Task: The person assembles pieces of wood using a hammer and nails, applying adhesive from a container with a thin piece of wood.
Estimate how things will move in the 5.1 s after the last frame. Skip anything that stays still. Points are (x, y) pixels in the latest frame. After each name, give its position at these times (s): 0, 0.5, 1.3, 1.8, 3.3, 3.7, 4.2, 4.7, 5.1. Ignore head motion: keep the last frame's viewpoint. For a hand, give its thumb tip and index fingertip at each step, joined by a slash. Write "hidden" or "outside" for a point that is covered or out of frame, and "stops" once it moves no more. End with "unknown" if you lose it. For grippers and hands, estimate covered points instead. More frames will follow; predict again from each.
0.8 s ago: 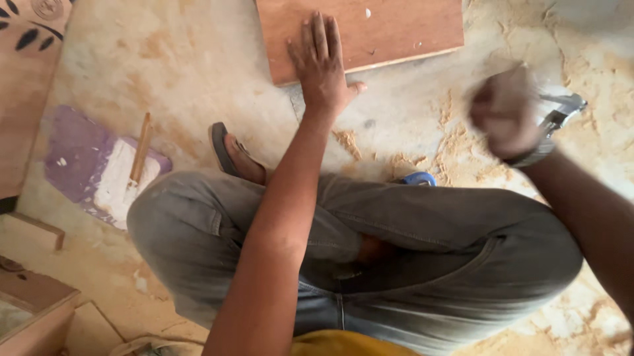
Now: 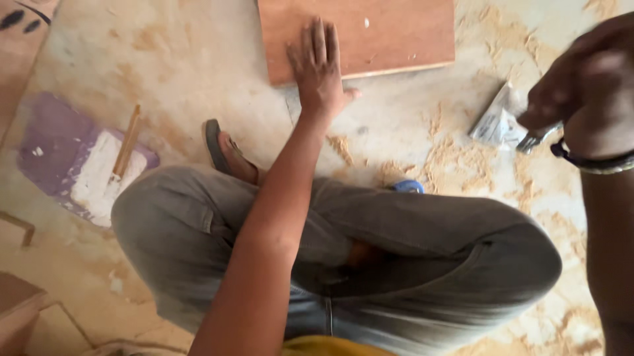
wooden-handled hammer: hidden hidden (466, 34) (592, 39) (456, 150) (480, 189) stops
layered plywood panel with printed logo: (359, 30) (359, 30) (359, 30) (359, 30) outside outside outside (395, 12) outside
left hand: (357, 94)/(326, 22) (360, 96)/(330, 24) (358, 94)/(325, 21) (358, 90)/(331, 19) (357, 89)/(331, 20) (284, 26)/(262, 42) (281, 15)/(270, 29) outside (303, 11)/outside
right hand: (555, 76)/(536, 82) (515, 93)/(505, 96) (483, 82)/(489, 99) (534, 76)/(523, 84) (481, 168)/(489, 157) (487, 74)/(465, 62) (485, 15)/(484, 28) (504, 44)/(503, 73) outside/(550, 16)

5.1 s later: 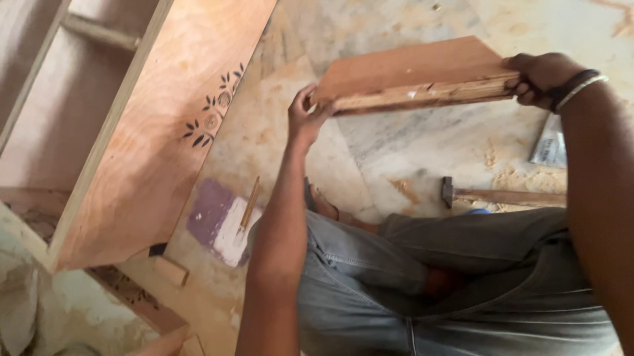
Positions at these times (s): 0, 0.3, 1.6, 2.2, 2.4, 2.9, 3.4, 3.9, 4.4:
layered plywood panel with printed logo: (414, 77) (409, 79) (398, 84) (393, 94) (392, 92) (390, 89) (445, 82) (431, 79) (410, 85)
left hand: (337, 108)/(316, 88) (334, 102)/(315, 84) (331, 100)/(314, 83) (301, 81)/(301, 86) (303, 82)/(305, 87) (308, 83)/(303, 75) (365, 115)/(328, 69) (337, 101)/(301, 62) (329, 113)/(311, 94)
right hand: (500, 65)/(503, 80) (507, 64)/(514, 77) (496, 74)/(500, 89) (523, 25)/(512, 54) (507, 37)/(510, 71) (499, 48)/(502, 70) (586, 26)/(576, 43) (574, 42)/(558, 53) (503, 49)/(533, 8)

